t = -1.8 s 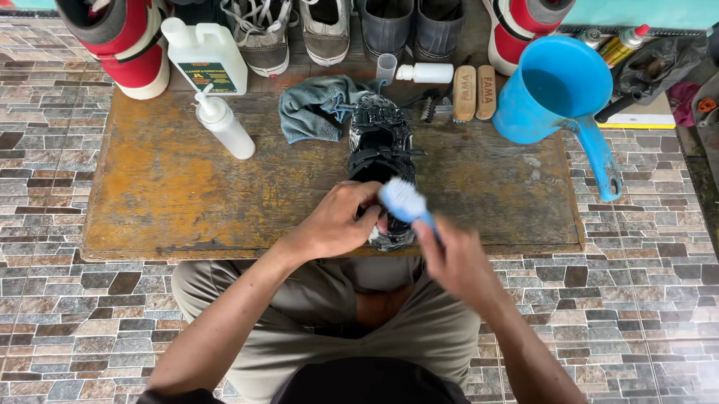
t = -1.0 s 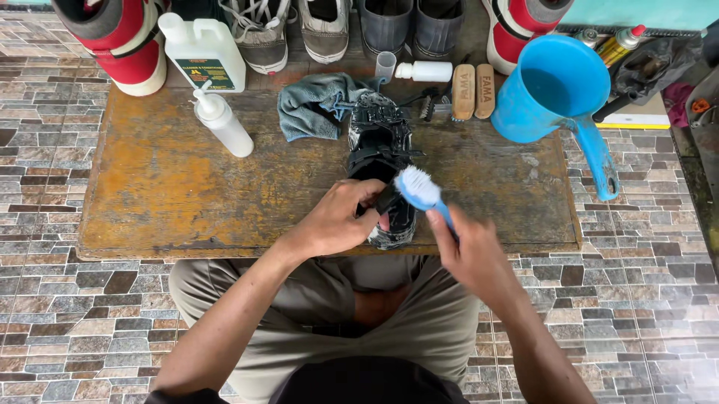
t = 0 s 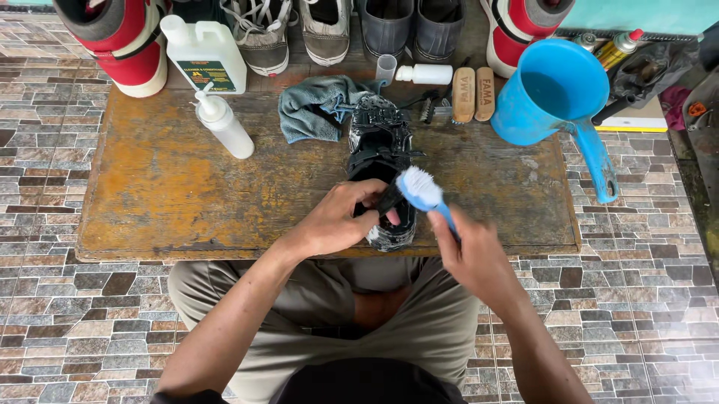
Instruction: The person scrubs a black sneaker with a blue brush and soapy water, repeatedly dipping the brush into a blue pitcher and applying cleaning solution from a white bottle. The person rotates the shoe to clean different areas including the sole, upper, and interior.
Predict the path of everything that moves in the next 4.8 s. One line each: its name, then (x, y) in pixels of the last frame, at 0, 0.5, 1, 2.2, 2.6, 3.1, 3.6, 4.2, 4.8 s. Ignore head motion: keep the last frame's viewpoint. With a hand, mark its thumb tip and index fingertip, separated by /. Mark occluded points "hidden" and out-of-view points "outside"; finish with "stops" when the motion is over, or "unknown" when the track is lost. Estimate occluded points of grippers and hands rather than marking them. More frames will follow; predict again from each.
blue scrub brush with white bristles: (435, 204) (429, 211) (427, 213) (612, 87) (564, 81) (557, 79) (596, 65) (549, 105) (425, 224)
soapy black sneaker: (381, 169) (380, 168) (380, 169) (388, 168) (394, 166) (397, 166) (393, 163) (383, 170) (377, 166)
left hand: (376, 212)/(401, 204) (377, 212)/(404, 200) (378, 211)/(406, 195) (380, 213)/(412, 217) (386, 213)/(410, 208) (386, 210)/(408, 204) (380, 211)/(408, 201) (367, 226)/(406, 198) (376, 215)/(404, 190)
right hand: (431, 218)/(444, 242) (423, 228)/(436, 250) (420, 231)/(434, 248) (609, 98)/(618, 112) (563, 80)/(579, 97) (552, 82)/(576, 101) (593, 76)/(607, 71) (546, 120)/(560, 140) (419, 237)/(430, 255)

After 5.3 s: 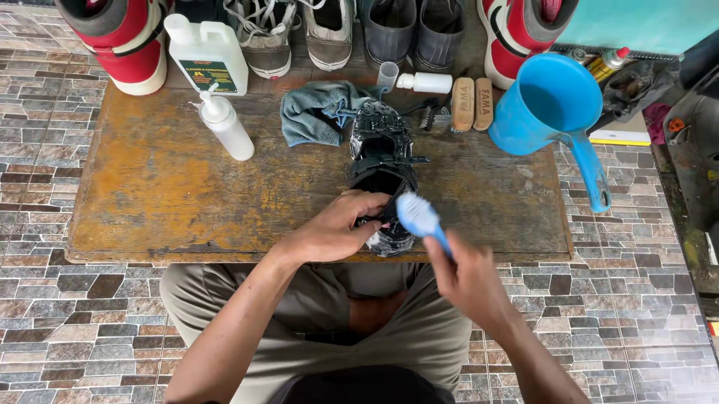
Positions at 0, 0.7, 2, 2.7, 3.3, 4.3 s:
right hand: (424, 245)/(433, 263) (420, 243)/(435, 261) (426, 237)/(432, 261) (431, 235)/(441, 259) (422, 243)/(434, 266) (432, 233)/(438, 260)

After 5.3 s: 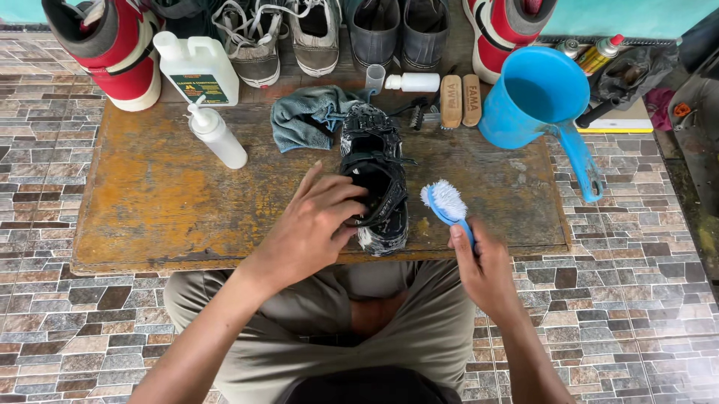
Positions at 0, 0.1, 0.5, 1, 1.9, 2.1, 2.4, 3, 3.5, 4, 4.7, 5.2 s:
blue scrub brush with white bristles: (457, 219) (451, 222) (437, 235) (452, 199) (448, 199) (464, 196) (442, 196) (434, 183) (434, 196) (431, 221) (424, 236) (459, 221)
soapy black sneaker: (374, 177) (373, 179) (372, 189) (359, 183) (349, 181) stops
left hand: (352, 231)/(363, 212) (358, 225)/(363, 219) (384, 218)/(387, 215) (408, 180)/(411, 184) (389, 186)/(412, 177) (414, 168)/(413, 187) (397, 170)/(405, 192) (398, 172)/(403, 197) (393, 174)/(397, 199) (390, 174)/(396, 196) (396, 169)/(414, 183) (397, 206)/(402, 198)
right hand: (458, 228)/(451, 248) (448, 230)/(439, 251) (394, 258)/(433, 244) (425, 212)/(440, 212) (446, 205)/(448, 228) (461, 203)/(463, 231) (437, 203)/(439, 231) (434, 186)/(436, 224) (434, 201)/(435, 239) (432, 223)/(441, 260) (424, 242)/(433, 264) (459, 229)/(461, 254)

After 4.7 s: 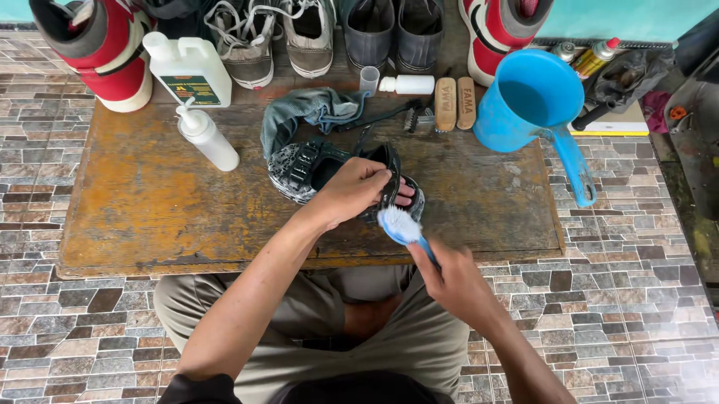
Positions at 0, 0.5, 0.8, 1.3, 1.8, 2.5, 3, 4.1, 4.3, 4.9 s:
blue scrub brush with white bristles: (417, 239) (452, 225) (431, 229) (415, 225) (421, 222) (434, 189) (373, 198) (311, 220) stops
white pump bottle: (210, 141) (210, 141) (210, 141) (210, 141) (210, 141) (210, 141) (210, 141) (259, 191) stops
left hand: (388, 172)/(407, 186) (388, 209)/(394, 201) (396, 184)/(393, 191) (390, 183)/(387, 191) (390, 185)/(386, 194) (348, 182)/(344, 206) (227, 141)/(139, 108) (256, 208)/(251, 163) stops
right hand: (416, 246)/(426, 268) (452, 233)/(454, 258) (428, 234)/(428, 258) (409, 232)/(418, 258) (413, 234)/(418, 256) (442, 201)/(422, 218) (379, 197)/(373, 230) (309, 191)/(305, 228) stops

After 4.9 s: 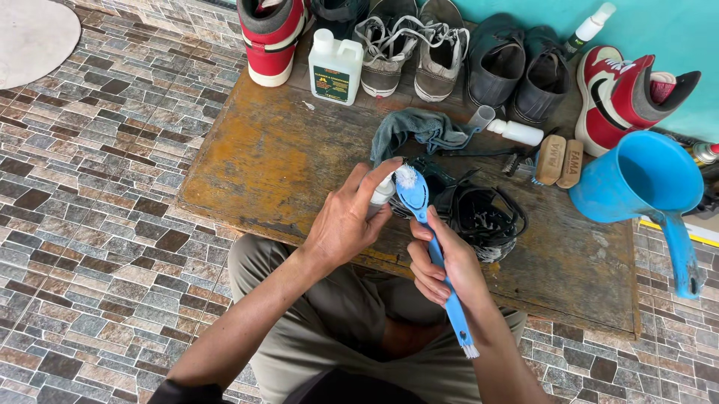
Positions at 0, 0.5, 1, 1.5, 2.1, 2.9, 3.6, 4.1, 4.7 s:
blue scrub brush with white bristles: (430, 233) (521, 239) (561, 259) (573, 264) (538, 259) (505, 264) (496, 266) (508, 265) (501, 262)
soapy black sneaker: (453, 208) (453, 208) (453, 208) (453, 208) (451, 206) (438, 206) (439, 205) (450, 206) (447, 204)
white pump bottle: (381, 191) (345, 157) stops
left hand: (380, 201)/(399, 159) (360, 161)/(343, 125) (353, 157)/(333, 125) (509, 254)/(502, 228) (526, 213)/(517, 233) (503, 213)/(496, 222) (500, 212)/(496, 226) (525, 213)/(514, 229) (521, 213)/(516, 231)
right hand: (435, 205)/(422, 237) (540, 219)/(509, 246) (578, 253)/(546, 269) (589, 262)/(555, 272) (539, 263)/(526, 290) (494, 270)/(505, 291) (483, 271)/(496, 287) (496, 274)/(512, 294) (491, 272)/(505, 289)

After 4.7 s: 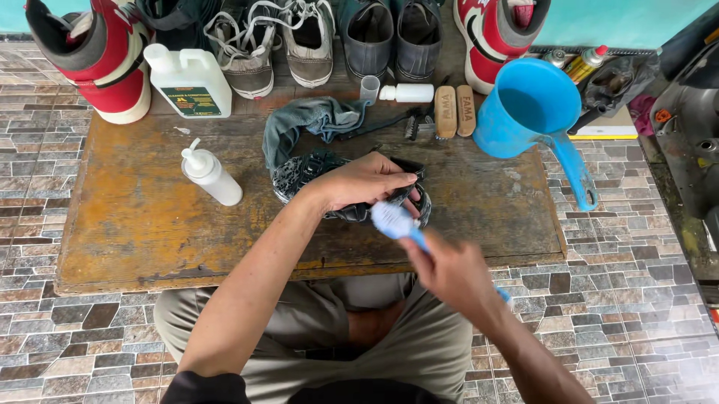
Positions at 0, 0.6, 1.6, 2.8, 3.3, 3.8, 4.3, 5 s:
blue scrub brush with white bristles: (412, 232) (431, 224) (438, 204) (441, 223) (480, 208) (498, 225) (468, 242) (453, 244)
soapy black sneaker: (351, 190) (348, 192) (348, 191) (356, 206) (357, 209) (421, 205) (396, 198) (390, 197)
left hand: (417, 178)/(421, 196) (405, 177)/(410, 189) (395, 138)/(405, 189) (417, 233)/(419, 201) (419, 232)/(407, 227) (442, 181)/(443, 193) (428, 197)/(434, 224) (418, 201)/(405, 221)
right hand: (404, 245)/(423, 257) (422, 236)/(439, 254) (433, 209)/(442, 238) (437, 228)/(442, 257) (476, 214)/(478, 244) (496, 231)/(493, 263) (470, 251)/(463, 284) (443, 258)/(465, 276)

